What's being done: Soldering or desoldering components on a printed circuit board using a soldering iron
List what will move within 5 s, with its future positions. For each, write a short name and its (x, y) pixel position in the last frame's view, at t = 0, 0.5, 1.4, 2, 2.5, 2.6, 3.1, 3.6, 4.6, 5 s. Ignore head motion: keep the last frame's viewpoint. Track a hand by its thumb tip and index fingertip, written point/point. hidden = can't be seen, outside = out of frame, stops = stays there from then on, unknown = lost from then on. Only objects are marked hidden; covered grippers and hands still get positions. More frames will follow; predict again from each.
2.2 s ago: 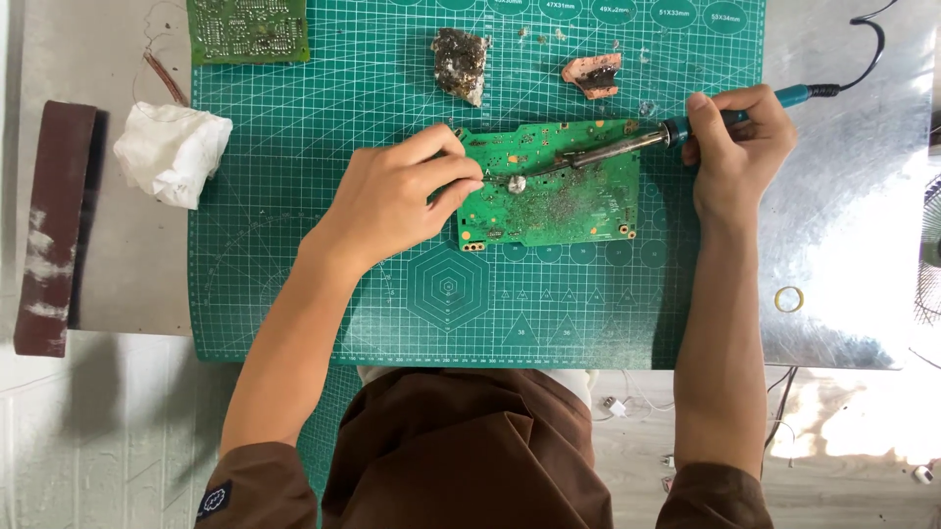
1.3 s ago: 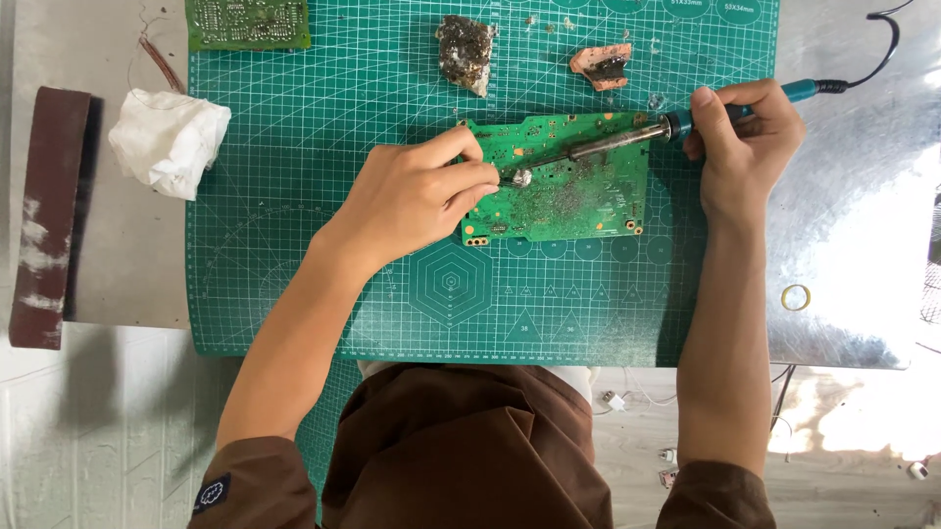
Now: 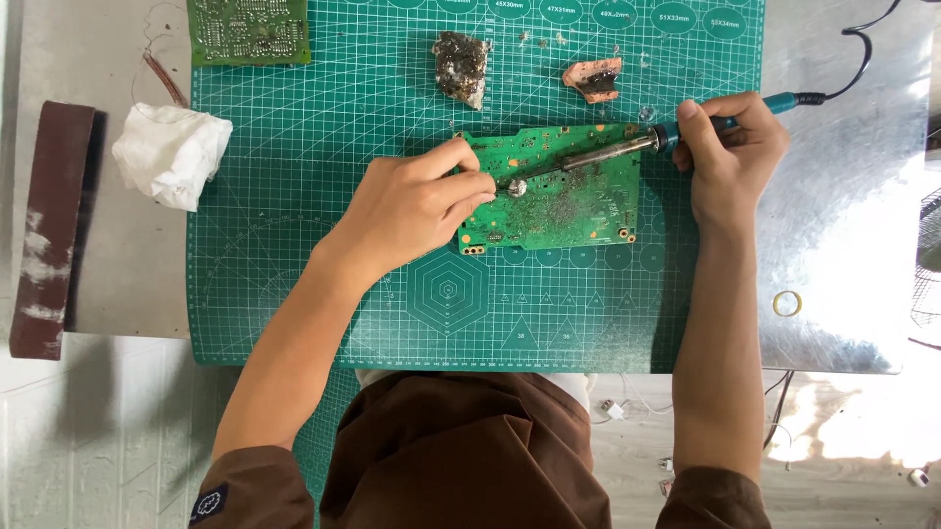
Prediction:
teal-handled soldering iron: (660, 137) (660, 138) (662, 139) (664, 136) (669, 128) (674, 124) (686, 121) (684, 123) (679, 158) (697, 163)
thin black tweezers: (498, 191) (498, 191) (499, 191) (498, 191) (501, 191) (499, 191) (499, 189) (487, 175) (492, 215) (496, 210)
left hand: (486, 189)/(483, 199) (486, 189)/(482, 199) (484, 187)/(481, 200) (485, 187)/(482, 199) (486, 189)/(484, 199) (488, 190)/(484, 198) (484, 187)/(483, 197) (472, 175)/(476, 178) (481, 213)/(483, 219) (485, 209)/(486, 215)
right hand: (686, 102)/(695, 125) (685, 103)/(696, 125) (688, 102)/(698, 125) (689, 100)/(699, 122) (698, 93)/(705, 116) (705, 92)/(710, 115) (722, 89)/(725, 114) (717, 90)/(722, 114) (711, 103)/(720, 138) (729, 111)/(738, 142)

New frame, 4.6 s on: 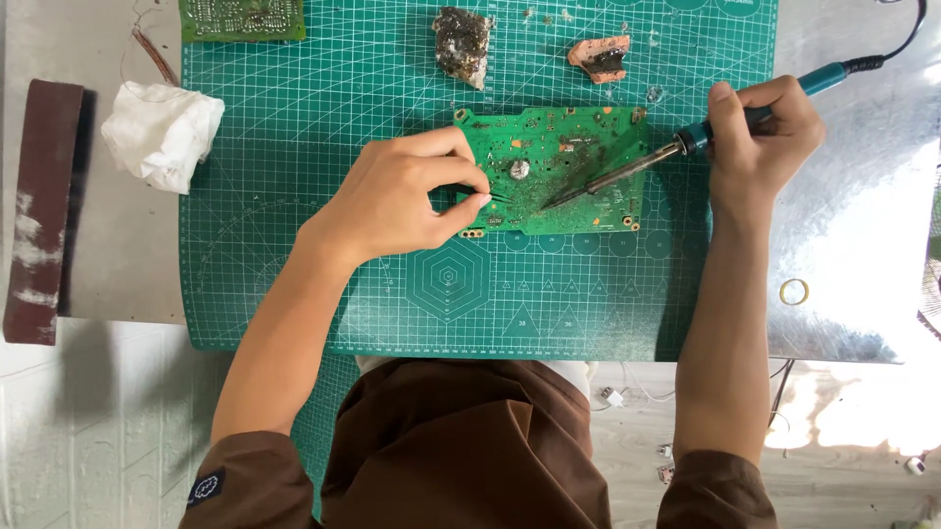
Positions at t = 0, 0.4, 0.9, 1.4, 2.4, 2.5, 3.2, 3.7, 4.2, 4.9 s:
teal-handled soldering iron: (688, 140) (707, 144) (732, 144) (762, 117) (763, 112) (765, 112) (761, 111) (676, 128) stops
thin black tweezers: (494, 197) (498, 192) (493, 186) (494, 178) (492, 163) (493, 163) (489, 172) stops
left hand: (483, 195)/(485, 202) (487, 191)/(488, 197) (483, 183)/(483, 188) (481, 176)/(482, 181) (480, 163)/(480, 167) (479, 163)/(480, 167) (477, 173)/(477, 177) stops
right hand: (723, 80)/(731, 118) (741, 90)/(750, 123) (762, 98)/(771, 121) (812, 73)/(811, 113) (816, 66)/(811, 108) (817, 65)/(811, 108) (812, 67)/(806, 109) (705, 91)/(714, 110) stops

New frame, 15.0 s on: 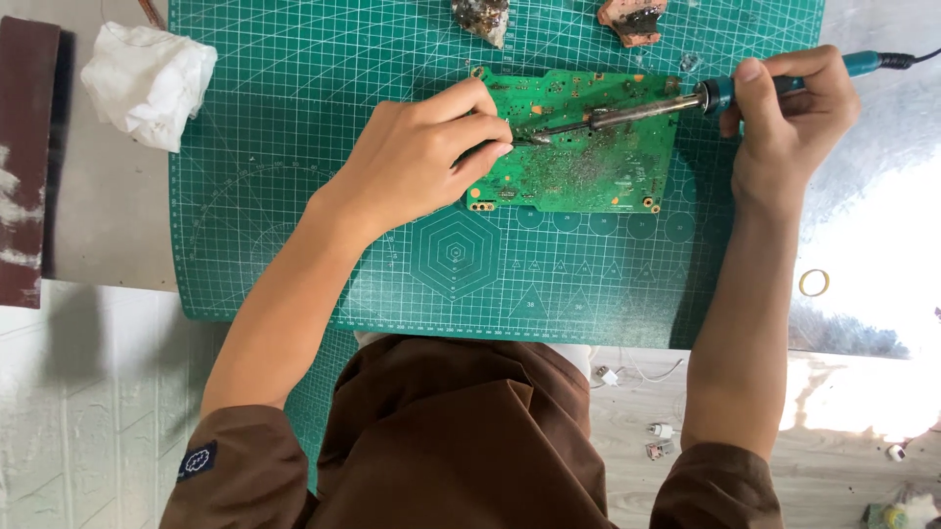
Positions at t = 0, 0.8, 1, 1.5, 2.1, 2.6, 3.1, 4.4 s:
thin black tweezers: (516, 143) (511, 141) (508, 139) (504, 135) (501, 114) (494, 126) (510, 130) (495, 134)
small round silver solder lump: (540, 138) (533, 137) (533, 138) (531, 137) (524, 125) (522, 125) (535, 122) (523, 126)
left hand: (503, 138)/(499, 144) (499, 138)/(496, 146) (496, 135)/(496, 141) (489, 132)/(491, 137) (488, 115)/(490, 116) (481, 122)/(481, 132) (495, 126)/(497, 132) (484, 132)/(485, 136)

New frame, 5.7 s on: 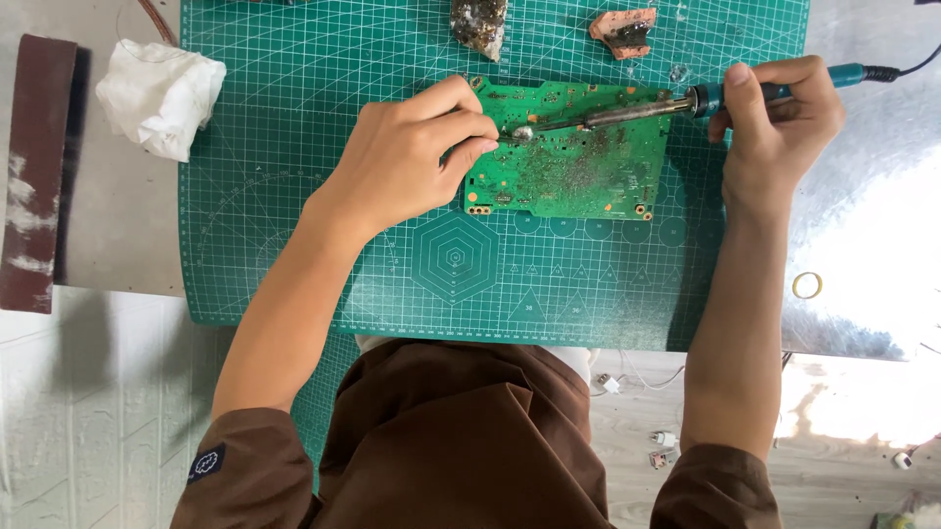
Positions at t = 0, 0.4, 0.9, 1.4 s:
teal-handled soldering iron: (701, 101) (700, 98) (681, 97) (683, 98)
right hand: (739, 66)/(744, 89) (736, 63)/(740, 88) (716, 68)/(720, 88) (716, 68)/(720, 88)

